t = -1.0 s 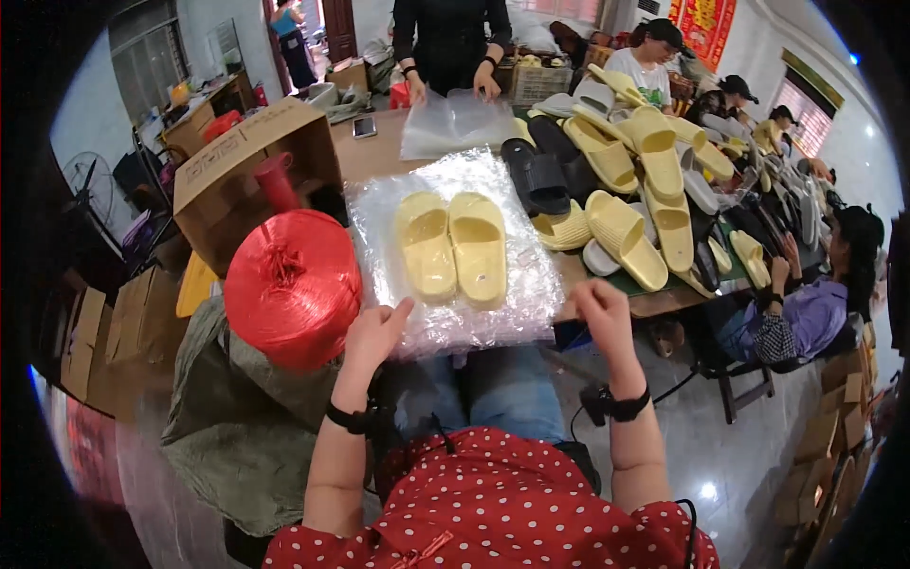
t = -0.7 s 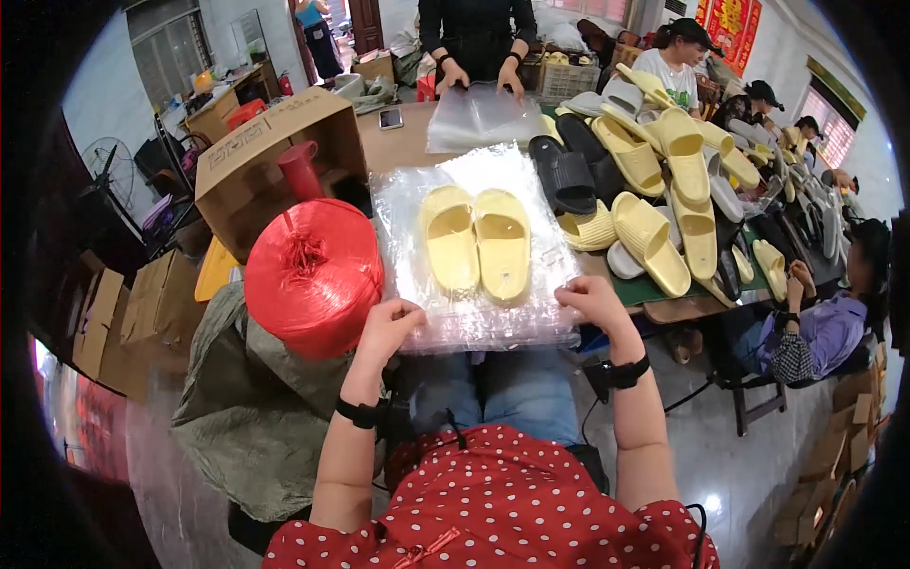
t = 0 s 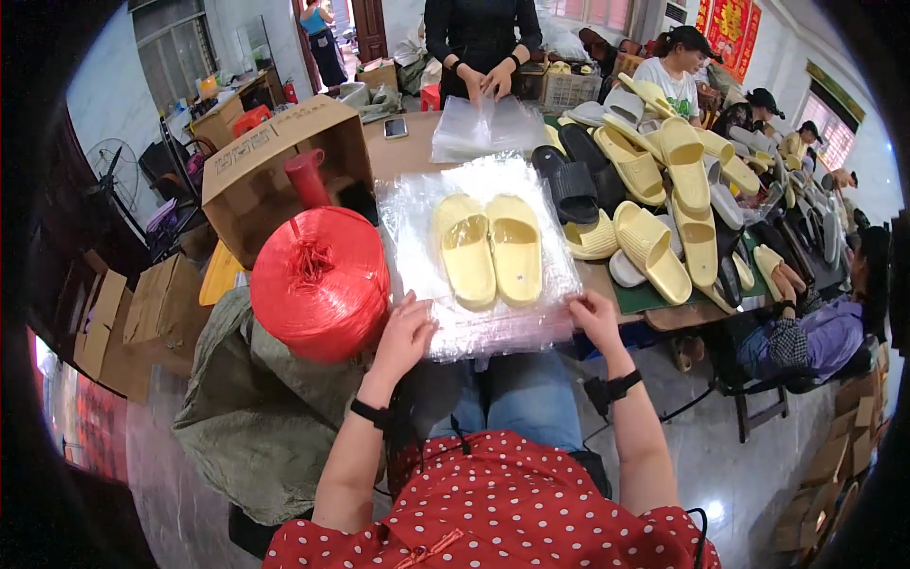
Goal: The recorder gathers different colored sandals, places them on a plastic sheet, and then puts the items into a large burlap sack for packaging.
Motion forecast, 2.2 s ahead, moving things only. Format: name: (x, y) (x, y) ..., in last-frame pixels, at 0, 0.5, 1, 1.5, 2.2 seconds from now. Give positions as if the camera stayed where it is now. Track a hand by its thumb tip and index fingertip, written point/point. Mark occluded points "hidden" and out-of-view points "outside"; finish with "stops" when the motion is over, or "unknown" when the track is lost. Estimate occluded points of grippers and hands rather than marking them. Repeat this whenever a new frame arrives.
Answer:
pair of yellow sandals in a clear plastic bag: (489, 253) (488, 247) (490, 251) (507, 228) (351, 293)
left hand: (428, 324)/(430, 315) (478, 311)/(449, 270) (474, 293)/(438, 270) (482, 290)/(456, 251) (351, 399)/(343, 357)
right hand: (577, 303)/(574, 295) (507, 291)/(526, 255) (513, 286)/(542, 258) (541, 274)/(550, 255) (408, 390)/(411, 328)

